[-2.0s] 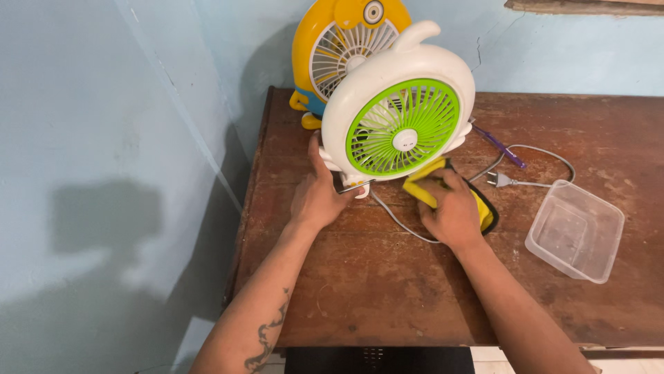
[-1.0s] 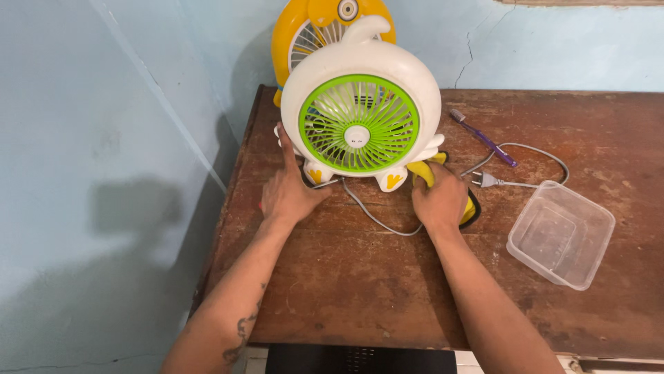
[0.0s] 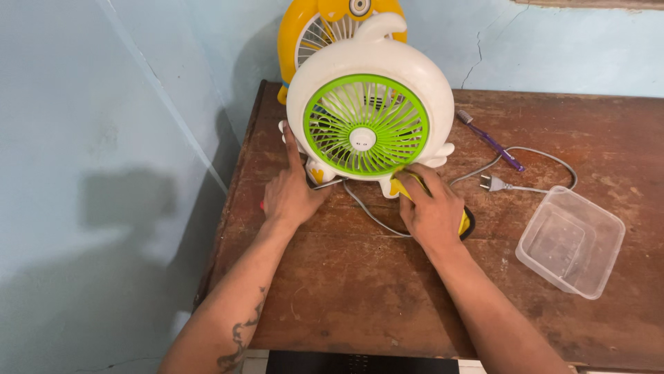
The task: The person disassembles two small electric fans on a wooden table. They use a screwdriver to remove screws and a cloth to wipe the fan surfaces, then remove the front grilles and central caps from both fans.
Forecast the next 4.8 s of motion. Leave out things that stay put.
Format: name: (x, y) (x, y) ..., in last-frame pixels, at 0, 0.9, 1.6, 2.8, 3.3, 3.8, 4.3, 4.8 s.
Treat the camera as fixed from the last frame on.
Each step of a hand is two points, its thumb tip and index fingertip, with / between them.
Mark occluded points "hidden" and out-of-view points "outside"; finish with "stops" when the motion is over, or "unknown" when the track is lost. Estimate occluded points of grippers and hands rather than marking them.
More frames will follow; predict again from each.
white and green fan: (367, 116) (366, 117) (365, 116) (347, 112) (360, 126) (377, 135) stops
yellow cloth with black trim: (441, 208) (435, 208) (444, 211) (526, 299) stops
red and black screwdriver: (315, 188) (312, 190) (316, 193) (264, 109) (277, 116) (300, 161) (286, 198) (285, 208)
grey power cord with plug: (486, 166) (486, 166) (486, 166) (461, 184) (472, 180) (453, 239) (440, 287) (471, 238)
left hand: (327, 188)/(280, 127) (327, 190)/(277, 128) (328, 193)/(279, 134) (296, 133)/(275, 99) (310, 138)/(286, 104) (328, 170)/(290, 113) (322, 219)/(287, 145) (299, 207)/(266, 158)
right hand: (404, 192)/(400, 176) (404, 194)/(404, 178) (395, 220)/(388, 205) (445, 218)/(438, 199) (455, 184)/(462, 180) (338, 240)/(325, 216) (301, 226)/(306, 205) (381, 236)/(362, 189)

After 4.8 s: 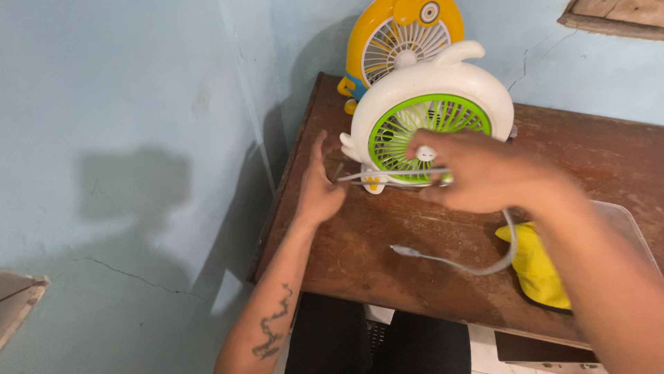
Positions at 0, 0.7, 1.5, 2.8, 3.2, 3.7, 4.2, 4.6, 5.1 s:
white and green fan: (432, 127) (432, 127) (432, 127) (414, 125) (420, 132) (423, 134) stops
red and black screwdriver: (334, 177) (304, 163) (307, 168) (315, 179) (319, 181) (319, 182) (320, 172) (321, 178) (325, 187)
grey power cord with plug: (498, 213) (455, 16) (525, 81) (517, 186) (476, 192) (417, 203) (384, 206) (400, 193) (417, 205)
left hand: (345, 177)/(324, 131) (333, 141)/(332, 136) (331, 136)/(326, 126) (338, 147)/(326, 135) (355, 166)/(339, 148) (358, 174)/(343, 157) (346, 175)/(340, 159) (334, 204)/(333, 158) (338, 197)/(349, 175)
right hand: (426, 197)/(413, 160) (462, 21)/(467, 4) (486, 45)/(481, 38) (518, 166)/(518, 156) (491, 213)/(493, 200) (395, 239)/(389, 210) (361, 221)/(367, 211) (352, 196)/(362, 200) (351, 160)/(386, 122)

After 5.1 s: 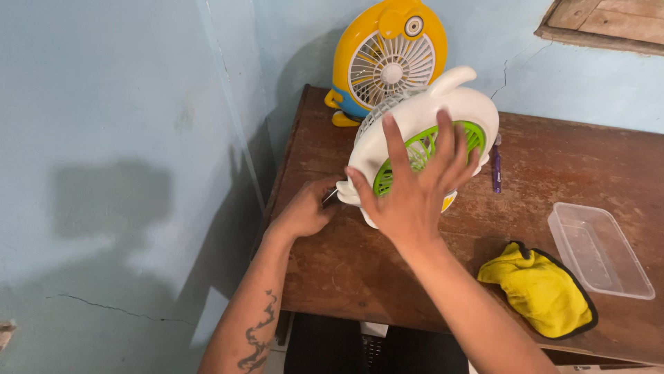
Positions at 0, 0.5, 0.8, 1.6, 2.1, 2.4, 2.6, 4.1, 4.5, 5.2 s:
white and green fan: (423, 148) (430, 150) (443, 142) (438, 146) (453, 152) (455, 158) (452, 157) (458, 157) (455, 155) (452, 155)
red and black screwdriver: (326, 198) (376, 208) (385, 219) (402, 192) (415, 171) (428, 187) (413, 209) (380, 244) (392, 242) (394, 235)
grey power cord with plug: (420, 215) (441, 229) (457, 239) (468, 231) (457, 251) (451, 264) (436, 257) (449, 230) (450, 227) (446, 226)
left hand: (339, 208)/(350, 185) (390, 223)/(395, 209) (398, 223)/(411, 205) (422, 213)/(395, 138) (454, 220)/(412, 136) (470, 229)/(417, 149) (453, 229)/(420, 158) (391, 242)/(427, 215) (405, 242)/(427, 215) (415, 233)/(423, 224)
right hand: (355, 171)/(390, 132) (410, 174)/(436, 139) (460, 201)/(495, 178) (471, 250)/(480, 240) (470, 255)/(464, 250) (457, 252)/(449, 244) (446, 250)/(445, 243) (452, 236)/(460, 229) (452, 233)/(461, 229) (450, 229)/(460, 229)

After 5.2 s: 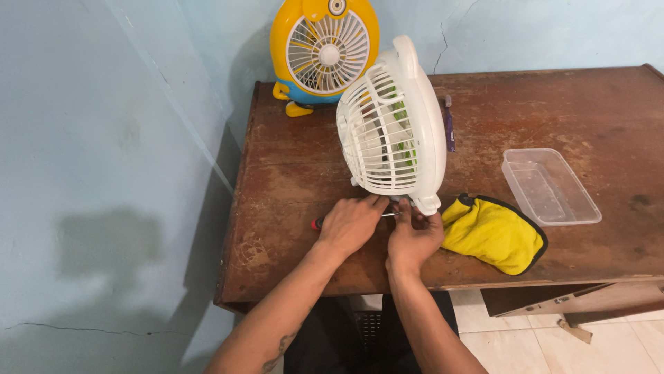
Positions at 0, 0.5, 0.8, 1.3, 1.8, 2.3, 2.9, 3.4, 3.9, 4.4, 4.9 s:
white and green fan: (397, 129) (396, 126) (397, 129) (398, 127) (393, 125) (393, 127) (400, 123) (407, 107) (419, 97) (432, 72) (453, 51)
red and black screwdriver: (353, 219) (351, 214) (357, 217) (356, 215) (355, 214) (356, 217) (353, 187) (356, 158) (342, 157) (358, 112) (395, 87)
grey power cord with plug: (398, 199) hidden hidden hidden hidden hidden hidden (429, 164) (417, 151) (429, 124) (445, 98)
left hand: (372, 212)/(379, 202) (372, 210)/(377, 202) (376, 212)/(382, 200) (376, 212)/(383, 198) (379, 211)/(381, 197) (378, 211)/(383, 196) (403, 202)/(343, 146) (391, 175)/(347, 123) (382, 144)/(364, 101) (388, 121)/(363, 82) (403, 101)/(388, 49)
right hand: (403, 202)/(413, 199) (397, 196)/(416, 195) (394, 197)/(412, 190) (396, 192)/(406, 185) (402, 213)/(415, 199) (396, 223)/(420, 200) (425, 221)/(444, 175) (464, 173)/(467, 151) (456, 148)/(464, 138) (486, 133)/(491, 127) (482, 112)/(524, 62)

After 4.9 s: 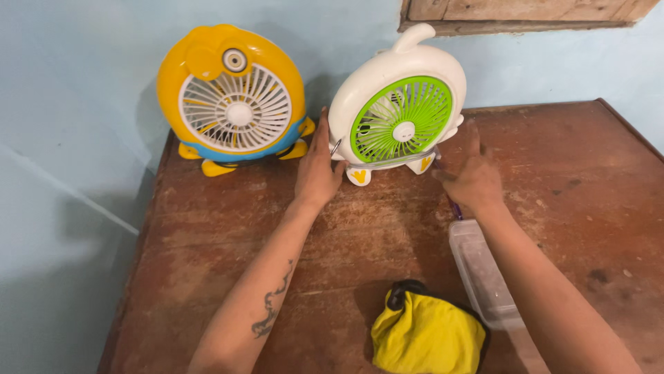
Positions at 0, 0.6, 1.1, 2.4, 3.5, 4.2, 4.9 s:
white and green fan: (397, 110) (398, 97) stops
yellow and blue fan: (233, 99) (233, 99) (233, 99) (276, 154) (308, 152) (301, 155) (284, 151)
red and black screwdriver: (334, 151) (314, 182) (296, 211) (350, 185) (355, 208) (351, 211) (348, 195)
grey power cord with plug: (392, 162) (387, 146) stops
black power cord with plug: (244, 161) (244, 161) (244, 161) (293, 215) (305, 227) (303, 226) (299, 220)
left hand: (345, 165)/(321, 110) (344, 150)/(315, 109) (272, 158)/(274, 142) (217, 212)/(206, 197) (277, 230)/(283, 210) (287, 247)/(279, 219) (280, 232)/(268, 210)
right hand: (437, 174)/(478, 122) (419, 161)/(462, 117) (298, 207)/(292, 188) (317, 196)/(344, 165) (344, 176)/(337, 184) (338, 180)/(334, 169) (325, 190)/(333, 171)

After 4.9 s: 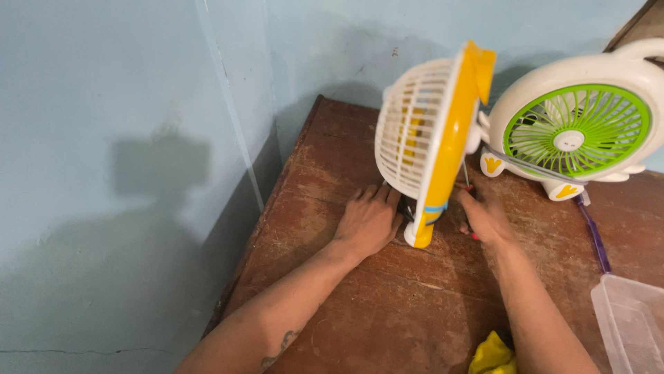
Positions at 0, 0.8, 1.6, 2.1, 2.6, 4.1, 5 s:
yellow and blue fan: (436, 141) (447, 150) (442, 152) (440, 155) (421, 155) (423, 196) (410, 211)
red and black screwdriver: (472, 206) (466, 221) (466, 221) (486, 227) (505, 241) (561, 270) (561, 270)
black power cord with plug: (411, 212) (408, 218) (386, 205) (416, 230) (391, 223) (370, 233) (422, 158)
left hand: (397, 217)/(391, 192) (412, 211)/(408, 211) (365, 193)/(367, 184) (380, 196)/(347, 130) (348, 187)/(349, 143) (329, 225)/(316, 164) (315, 196)/(304, 171)
right hand: (453, 193)/(461, 177) (453, 190)/(449, 185) (446, 195)/(453, 188) (460, 217)/(459, 220) (495, 228)/(518, 211) (385, 237)/(386, 232) (420, 86)/(408, 46)

